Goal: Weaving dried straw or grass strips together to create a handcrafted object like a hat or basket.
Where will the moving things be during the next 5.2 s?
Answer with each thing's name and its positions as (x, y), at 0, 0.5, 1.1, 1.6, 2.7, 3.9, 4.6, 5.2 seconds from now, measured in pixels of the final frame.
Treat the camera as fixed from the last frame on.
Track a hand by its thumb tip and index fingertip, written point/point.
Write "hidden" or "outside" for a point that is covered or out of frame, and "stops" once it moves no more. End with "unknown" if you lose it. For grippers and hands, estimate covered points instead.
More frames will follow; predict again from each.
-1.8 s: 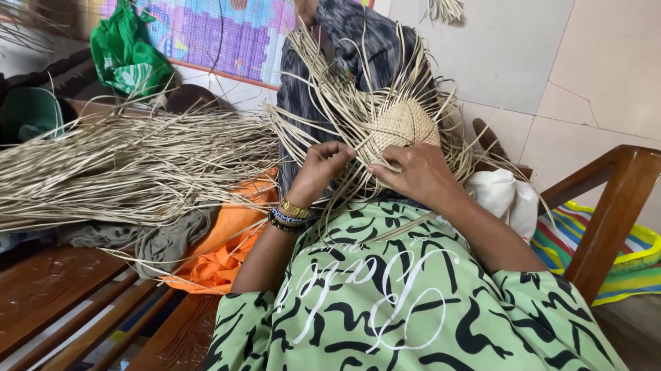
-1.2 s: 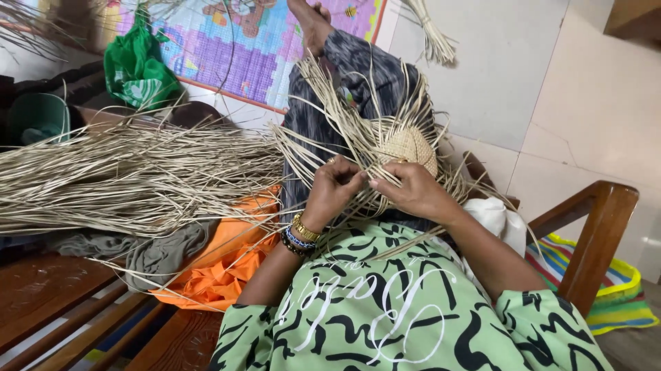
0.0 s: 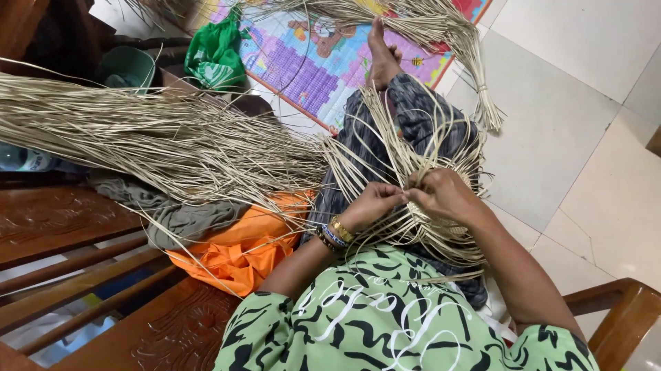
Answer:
left hand: (402, 202)/(408, 205) (403, 199)/(409, 200) (402, 189)/(408, 194) (411, 198)/(415, 201) (420, 198)/(422, 205) (418, 184)/(422, 189) (380, 124)/(381, 142) (431, 192)/(423, 189)
right hand: (410, 194)/(409, 194) (416, 207)/(419, 205) (416, 209)/(416, 209) (416, 199)/(420, 195) (425, 200)/(424, 197) (414, 217)/(420, 204) (504, 249)/(576, 239) (473, 176)/(475, 161)

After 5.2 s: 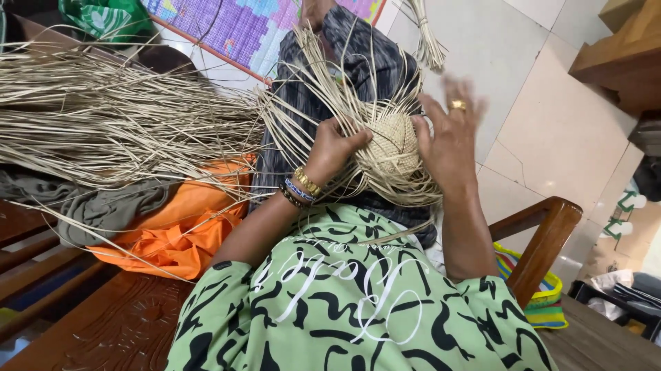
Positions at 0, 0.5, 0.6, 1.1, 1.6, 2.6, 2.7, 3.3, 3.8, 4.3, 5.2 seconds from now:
partly woven straw hat: (390, 144) (390, 152) (390, 151) (395, 152) (390, 140) (384, 150) (384, 148) (380, 153) (386, 156) (384, 157) (383, 152)
left hand: (372, 140)/(365, 138) (376, 143)/(368, 136) (376, 138)/(367, 136) (371, 138)/(369, 144) (329, 118)/(332, 132) (340, 154)/(339, 161) (336, 155)/(338, 160) (348, 152)/(351, 150) (350, 153)/(353, 151) (348, 152)/(342, 160) (347, 146)/(353, 151)
right hand: (413, 118)/(414, 101) (379, 146)/(380, 137) (380, 145)/(384, 136) (378, 141)/(384, 138) (320, 172)/(306, 146) (380, 191)/(387, 193) (380, 192)/(386, 193) (362, 161)/(354, 133) (348, 149)/(346, 126) (344, 144)/(355, 142) (365, 156)/(364, 149)

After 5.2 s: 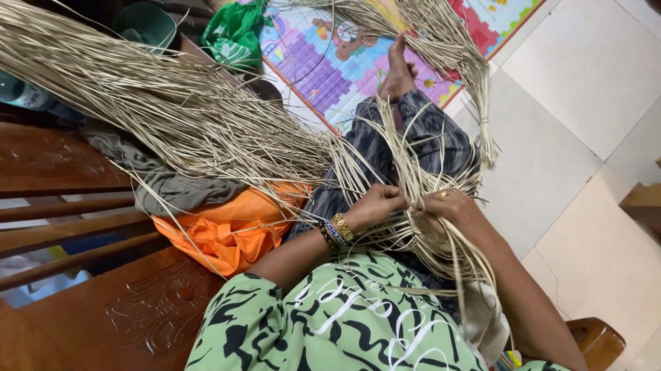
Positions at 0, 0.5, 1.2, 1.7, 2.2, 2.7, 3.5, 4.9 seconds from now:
partly woven straw hat: (436, 218) (435, 218) (430, 221) (430, 220) (436, 226) (440, 220) (436, 220) (446, 208)
left hand: (404, 204)/(409, 210) (407, 201)/(408, 212) (411, 209)/(412, 215) (420, 202)/(418, 209) (419, 211)/(420, 205) (415, 214)/(419, 219) (426, 204)/(421, 203) (433, 205)/(426, 193)
right hand: (418, 218)/(418, 211) (413, 210)/(412, 205) (422, 212)/(425, 211) (425, 209)/(423, 208) (421, 204)/(422, 197) (411, 202)/(417, 193) (443, 251)/(437, 219) (418, 244)/(446, 225)

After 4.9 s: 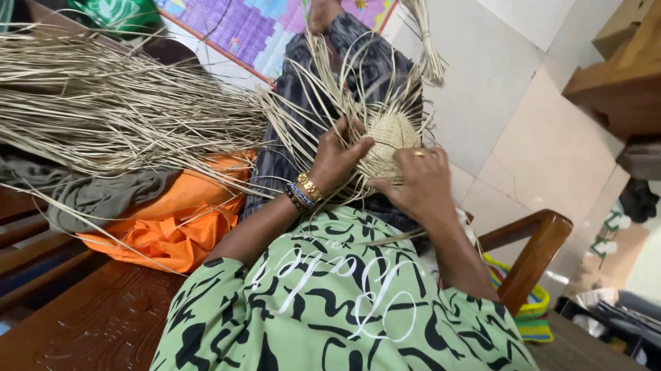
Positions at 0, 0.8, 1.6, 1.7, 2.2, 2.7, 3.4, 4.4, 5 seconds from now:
partly woven straw hat: (390, 144) (389, 148) (389, 153) (389, 153) (392, 152) (394, 156) (399, 139) (400, 131) (394, 139)
left hand: (377, 145)/(367, 133) (370, 144)/(362, 146) (373, 143)/(368, 141) (373, 145)/(370, 141) (372, 145)/(371, 143) (376, 149)/(375, 159) (393, 139)/(387, 145) (339, 121)/(331, 117) (351, 144)/(351, 148)
right hand: (369, 190)/(395, 162) (369, 182)/(385, 190) (362, 131)/(365, 136) (360, 131)/(363, 134) (345, 127)/(349, 124) (334, 116)/(339, 118) (382, 158)/(397, 180) (383, 148)/(375, 157) (413, 144)/(403, 147)

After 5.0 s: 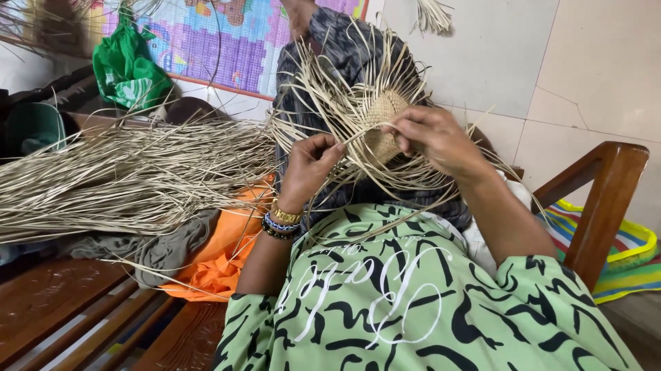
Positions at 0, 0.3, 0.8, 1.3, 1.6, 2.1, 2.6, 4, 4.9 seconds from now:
left hand: (343, 146)/(346, 149) (347, 145)/(351, 149) (352, 146)/(358, 152) (349, 150)/(353, 150) (349, 147)/(349, 154) (349, 144)/(353, 155) (346, 144)/(360, 147) (359, 145)/(362, 147) (359, 145)/(361, 148)
right hand: (406, 125)/(397, 131) (393, 135)/(385, 108) (357, 144)/(346, 136) (347, 141)/(347, 135) (356, 146)/(347, 137) (364, 164)/(356, 158) (362, 157)/(357, 151) (355, 140)/(352, 131) (374, 159)/(362, 149)

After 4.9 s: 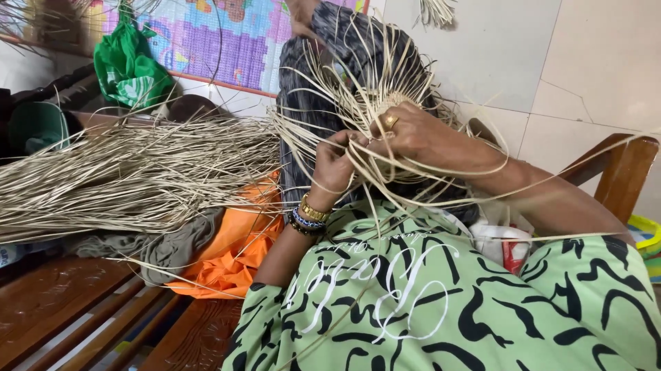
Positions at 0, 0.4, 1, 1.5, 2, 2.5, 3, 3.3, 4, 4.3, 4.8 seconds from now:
partly woven straw hat: (395, 129) (393, 133) (390, 137) (390, 142) (394, 143) (389, 126) (391, 129) (395, 136) (391, 132) (405, 132) (393, 127)
left hand: (366, 141)/(368, 144) (368, 147)/(363, 145) (372, 152)/(373, 150) (369, 144)/(370, 154) (370, 137)/(367, 151) (361, 123)/(367, 127) (366, 133)/(358, 133) (385, 151)/(371, 141) (334, 153)/(341, 169) (369, 159)/(373, 169) (365, 149)/(363, 147)
right hand: (380, 155)/(369, 145) (361, 136)/(357, 126) (357, 147)/(353, 127) (365, 145)/(367, 155) (380, 145)/(361, 132) (374, 159)/(370, 158) (568, 166)/(506, 154) (392, 194)/(406, 158) (372, 184)/(387, 189) (372, 186)/(385, 182) (357, 140)/(353, 136)

